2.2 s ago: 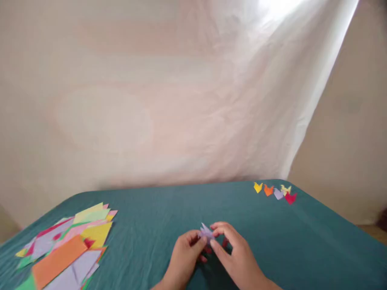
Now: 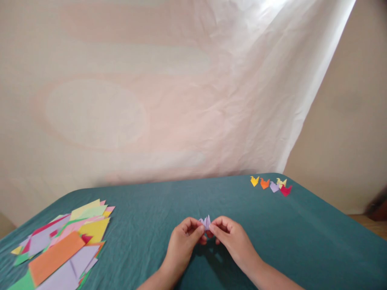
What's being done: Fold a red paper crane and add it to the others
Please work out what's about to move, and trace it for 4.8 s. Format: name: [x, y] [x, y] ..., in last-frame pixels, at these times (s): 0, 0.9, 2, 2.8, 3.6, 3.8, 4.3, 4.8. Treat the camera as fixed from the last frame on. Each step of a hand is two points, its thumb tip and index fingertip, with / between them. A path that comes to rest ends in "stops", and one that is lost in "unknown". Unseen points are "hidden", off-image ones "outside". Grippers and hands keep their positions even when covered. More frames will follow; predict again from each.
lavender paper crane: [206, 223] [206, 224] [206, 227] [207, 233] [205, 226] [204, 228] [208, 232] [208, 234]
left hand: [206, 226]/[203, 231] [208, 228]/[202, 224] [210, 233]/[207, 239] [210, 239]/[210, 244] [208, 233]/[206, 239] [208, 232]/[206, 231] [208, 233]/[207, 236] [207, 232]/[207, 236]
right hand: [211, 225]/[210, 232] [210, 225]/[212, 229] [210, 232]/[213, 241] [210, 233]/[212, 240] [210, 234]/[212, 241] [210, 237]/[214, 245] [208, 237]/[212, 249] [208, 239]/[213, 251]

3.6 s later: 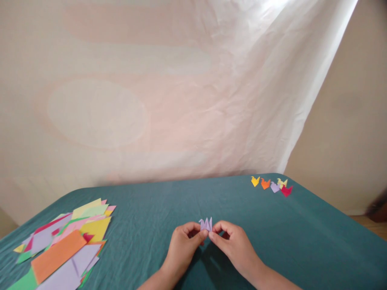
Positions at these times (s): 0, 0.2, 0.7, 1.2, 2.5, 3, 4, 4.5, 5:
lavender paper crane: [206, 226] [206, 227] [209, 231] [209, 233] [232, 259] [236, 261] [238, 272] [236, 267] [237, 264]
left hand: [209, 232]/[207, 238] [209, 232]/[207, 230] [209, 232]/[208, 236] [208, 232]/[208, 236] [223, 270]/[230, 257] [225, 263]/[234, 260] [230, 264]/[235, 266] stops
right hand: [211, 234]/[213, 240] [211, 236]/[215, 244] [209, 236]/[213, 248] [209, 238]/[214, 250] [243, 265]/[240, 268] [242, 261]/[236, 257] [247, 269]/[245, 269] [242, 268]/[239, 268] [242, 276]/[235, 265]

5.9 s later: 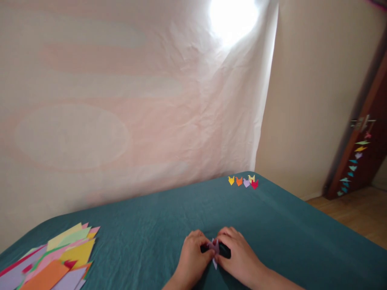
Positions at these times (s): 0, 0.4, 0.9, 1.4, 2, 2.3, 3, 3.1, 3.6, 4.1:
lavender paper crane: [215, 251] [215, 249] [215, 251] [214, 251] [214, 252] [215, 251] [214, 249] [216, 245] [220, 239] [222, 236]
left hand: [210, 251]/[214, 253] [210, 250]/[214, 253] [211, 251]/[213, 253] [211, 251]/[214, 253] [208, 250]/[211, 253] [208, 250]/[211, 255] [208, 250]/[212, 243] [205, 246]/[208, 235] [203, 249]/[207, 233] [215, 261]/[211, 233]
right hand: [220, 257]/[216, 250] [216, 256]/[213, 241] [219, 259]/[217, 249] [217, 260]/[214, 249] [219, 252]/[220, 251] [218, 250]/[220, 254] [220, 245]/[219, 249] [222, 240]/[221, 245] [227, 235]/[225, 235] [227, 232]/[229, 238]

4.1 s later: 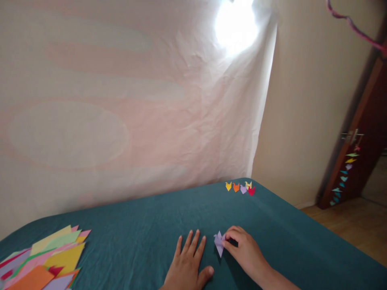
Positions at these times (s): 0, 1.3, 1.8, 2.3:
lavender paper crane: [220, 242] [234, 178] [236, 181] [236, 183]
left hand: [212, 269]/[208, 239] [201, 253]/[208, 237] stops
right hand: [225, 239]/[226, 245] [240, 177]/[242, 176] [241, 178]/[242, 176] [252, 173]/[250, 174]

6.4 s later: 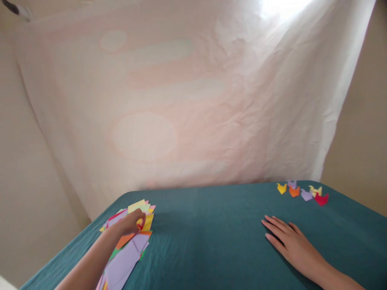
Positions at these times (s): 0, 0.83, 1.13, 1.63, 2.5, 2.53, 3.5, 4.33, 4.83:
red paper square: hidden [139, 220] [148, 205] [229, 250] [243, 251] [243, 252] [244, 248] [246, 252] [246, 258]
right hand: [268, 238]/[262, 223] [268, 238]/[262, 224] [268, 237]/[261, 223] [270, 237]/[258, 220] [252, 245]/[253, 254] [252, 245]/[254, 255] [255, 239]/[261, 253] [255, 241]/[261, 254] [254, 241]/[256, 254]

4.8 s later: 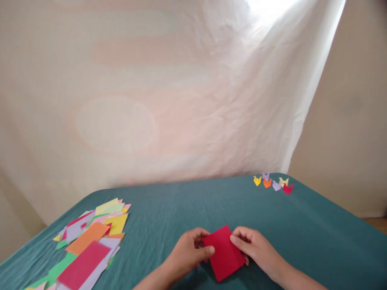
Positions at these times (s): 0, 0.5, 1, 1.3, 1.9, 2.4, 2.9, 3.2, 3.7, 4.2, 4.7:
red paper square: [224, 253] [218, 240] [216, 234] [217, 235] [216, 237] [216, 231] [218, 242] [217, 236] [216, 236] [211, 233] [213, 237]
left hand: [217, 248]/[212, 243] [210, 235]/[206, 244] [203, 229]/[200, 239] [206, 233]/[201, 231] [204, 244]/[210, 230] [207, 236]/[207, 240] [208, 240]/[210, 234] [211, 248]/[211, 236] [210, 244]/[209, 238] [210, 240]/[206, 238] [212, 243]/[214, 239]
right hand: [232, 236]/[233, 248] [229, 238]/[234, 249] [234, 231]/[240, 242] [233, 231]/[236, 239] [235, 236]/[230, 234] [232, 235]/[233, 241] [231, 243]/[226, 237] [231, 240]/[228, 237] [227, 255]/[225, 242] [218, 241]/[219, 242] [219, 239]/[219, 233]

